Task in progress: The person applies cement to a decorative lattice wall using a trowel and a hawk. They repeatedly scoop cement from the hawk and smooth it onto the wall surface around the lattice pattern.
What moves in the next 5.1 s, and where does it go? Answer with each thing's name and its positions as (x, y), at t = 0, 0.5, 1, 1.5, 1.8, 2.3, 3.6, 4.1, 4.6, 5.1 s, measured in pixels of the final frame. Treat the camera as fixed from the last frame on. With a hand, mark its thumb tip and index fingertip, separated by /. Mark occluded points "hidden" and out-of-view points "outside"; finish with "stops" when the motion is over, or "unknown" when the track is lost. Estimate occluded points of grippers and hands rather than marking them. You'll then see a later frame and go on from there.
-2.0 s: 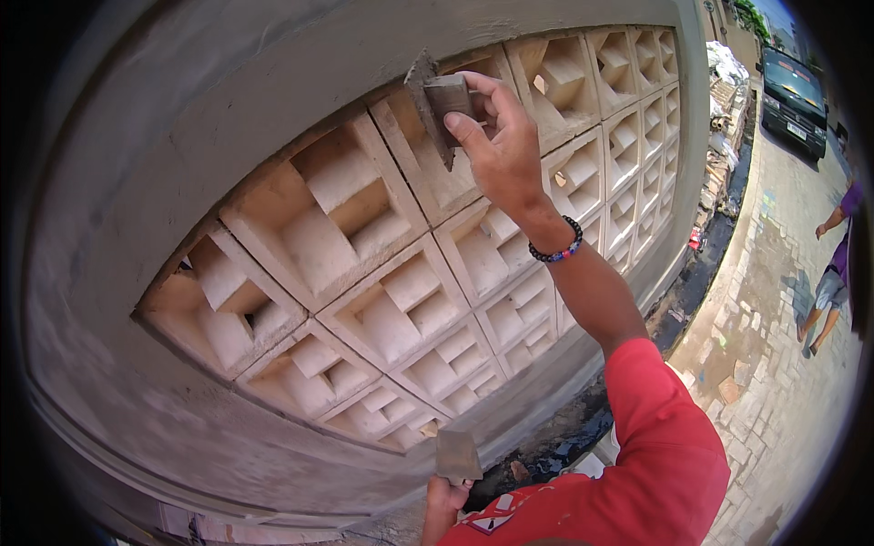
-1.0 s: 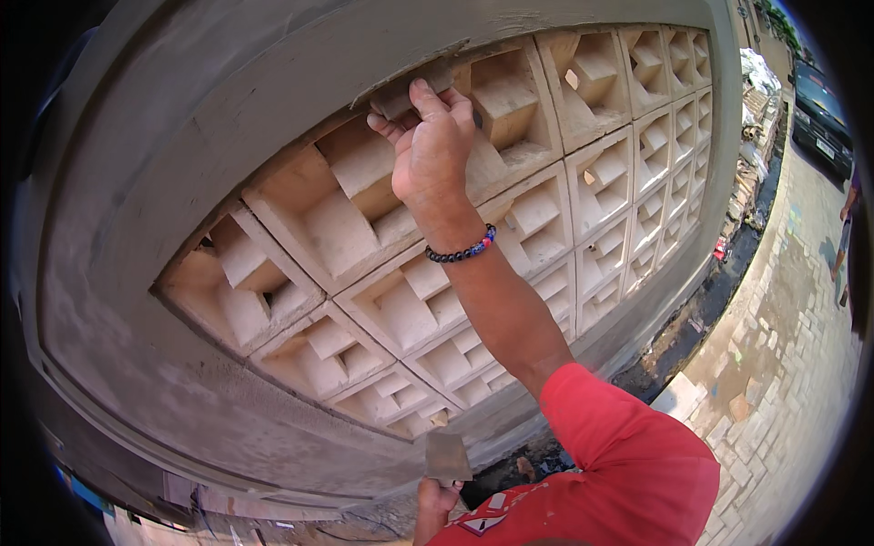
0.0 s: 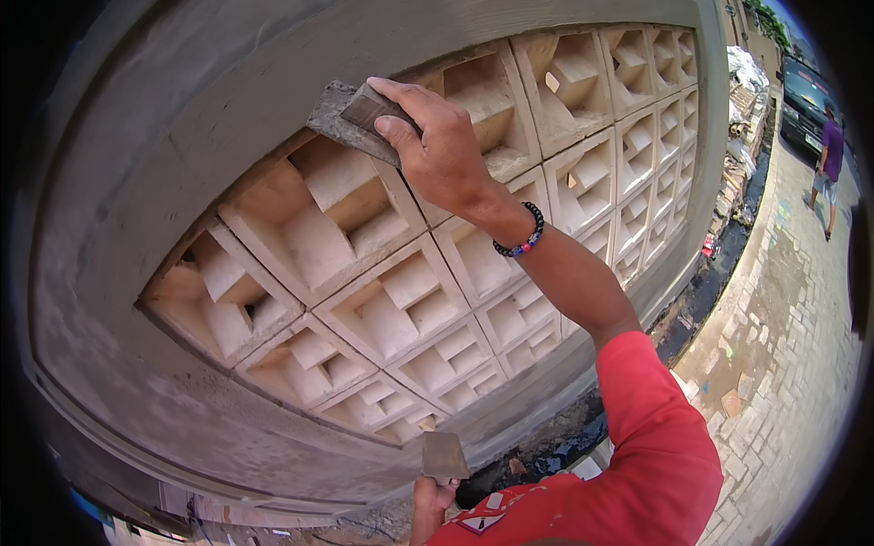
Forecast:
small wooden plastering float: (361, 117) (614, 32) (448, 86) (603, 42) (549, 47) (295, 159) (490, 3) outside (546, 4) (424, 59)
flat metal trowel: (442, 456) (443, 461) (454, 453) (451, 458) (452, 462) (417, 490) (411, 475) (417, 466) (424, 456) (436, 457)
left hand: (430, 460)/(440, 454) (429, 464)/(439, 456) (440, 458)/(450, 449) (437, 462)/(446, 453) (437, 465)/(446, 458) (407, 498)/(412, 488) (398, 481)/(407, 472) (402, 469)/(410, 459) (410, 458)/(419, 449) (423, 463)/(432, 455)
right hand: (399, 112)/(395, 75) (618, 27)/(617, 18) (483, 81)/(479, 51) (611, 50)/(608, 39) (562, 53)/(557, 45) (308, 161)/(326, 144) (498, 6)/outside outside outside (446, 70)/(444, 37)

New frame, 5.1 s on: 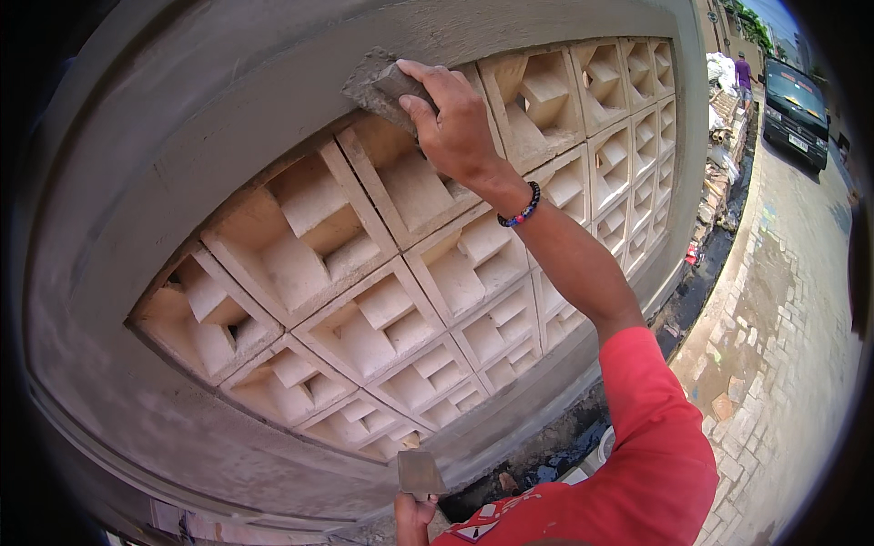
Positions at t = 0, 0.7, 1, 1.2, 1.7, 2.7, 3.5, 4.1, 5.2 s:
small wooden plastering float: (388, 90) (575, 15) (395, 124) (552, 15) (499, 24) (228, 124) (88, 312) (101, 332) (231, 387)
flat metal trowel: (419, 474) (436, 471) (447, 459) (445, 462) (441, 472) (388, 501) (385, 513) (390, 505) (371, 529)
left hand: (406, 479)/(415, 471) (421, 475)/(431, 467) (431, 466)/(440, 457) (432, 462)/(442, 453) (425, 481)/(436, 471) (381, 510)/(382, 501) (379, 521)/(380, 513) (383, 514)/(381, 505) (364, 536)/(363, 527)
right hand: (410, 99)/(407, 67) (584, 18)/(588, 4) (429, 121)/(419, 87) (560, 16)/(564, 2) (508, 21)/(515, 5) (223, 137)/(234, 99) (92, 305)/(74, 300) (109, 329)/(91, 328) (233, 388)/(229, 364)

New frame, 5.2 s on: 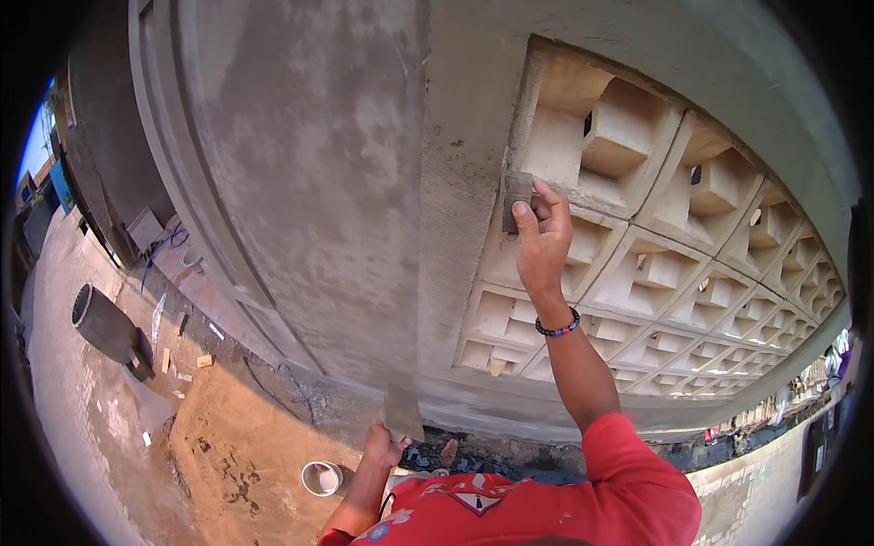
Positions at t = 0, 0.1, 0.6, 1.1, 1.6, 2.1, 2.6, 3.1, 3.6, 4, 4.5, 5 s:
small wooden plastering float: (518, 199) (530, 204) (544, 90) (566, 92) (491, 106) (566, 127) (558, 96) (529, 210) (470, 162) (452, 146) (540, 100) (524, 233)
flat metal trowel: (403, 415) (407, 413) (408, 417) (419, 407) (418, 405) (409, 407) (408, 414) (420, 405) (424, 408) (413, 406) (389, 411) (404, 412)
left hand: (388, 416)/(398, 408) (390, 416)/(400, 407) (392, 421)/(397, 411) (403, 410)/(407, 403) (402, 409)/(406, 401) (395, 412)/(400, 403) (388, 418)/(401, 409) (403, 407)/(407, 400) (407, 412)/(411, 403) (396, 411)/(406, 405) (375, 415)/(385, 408) (387, 414)/(399, 407)
right hand: (526, 203)/(539, 181) (541, 206)/(553, 183) (554, 99)/(566, 77) (583, 112)/(592, 79) (518, 132)/(506, 102) (568, 143)/(585, 113) (567, 102)/(586, 79) (539, 211)/(560, 182) (503, 176)/(489, 148) (481, 168)/(473, 139) (555, 106)/(568, 84) (530, 231)/(544, 206)

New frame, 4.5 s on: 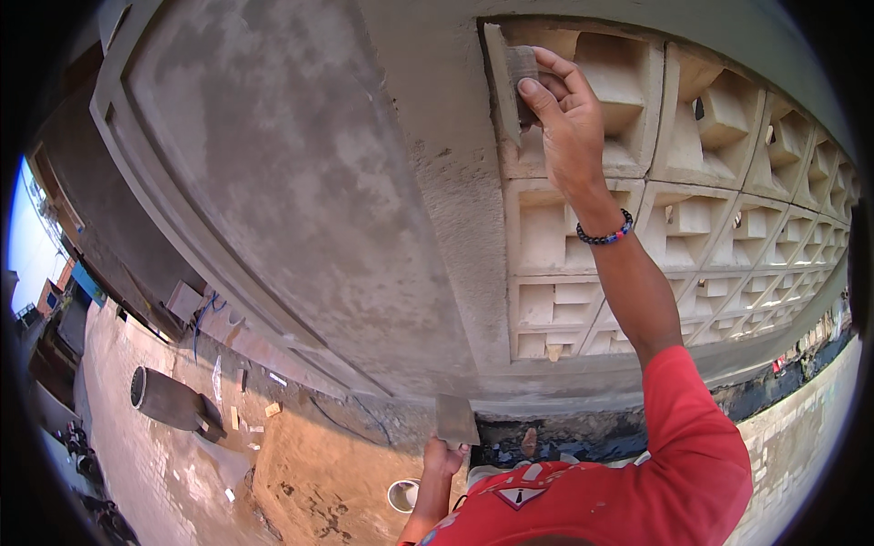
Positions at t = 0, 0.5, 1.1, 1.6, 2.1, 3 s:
small wooden plastering float: (509, 82) (539, 221) (472, 223) (457, 214) (506, 81) (465, 140)
flat metal trowel: (456, 420) (470, 418) (474, 418) (467, 420) (468, 424) (495, 413)
left hand: (443, 428)/(451, 419) (455, 424)/(465, 415) (458, 425)/(467, 416) (454, 425)/(462, 416) (454, 431)/(462, 421) (478, 421)/(480, 413)
right hand: (526, 84)/(533, 56) (543, 218)/(551, 188) (500, 219)/(482, 201) (498, 210)/(483, 184) (516, 84)/(525, 55) (497, 156)/(470, 133)

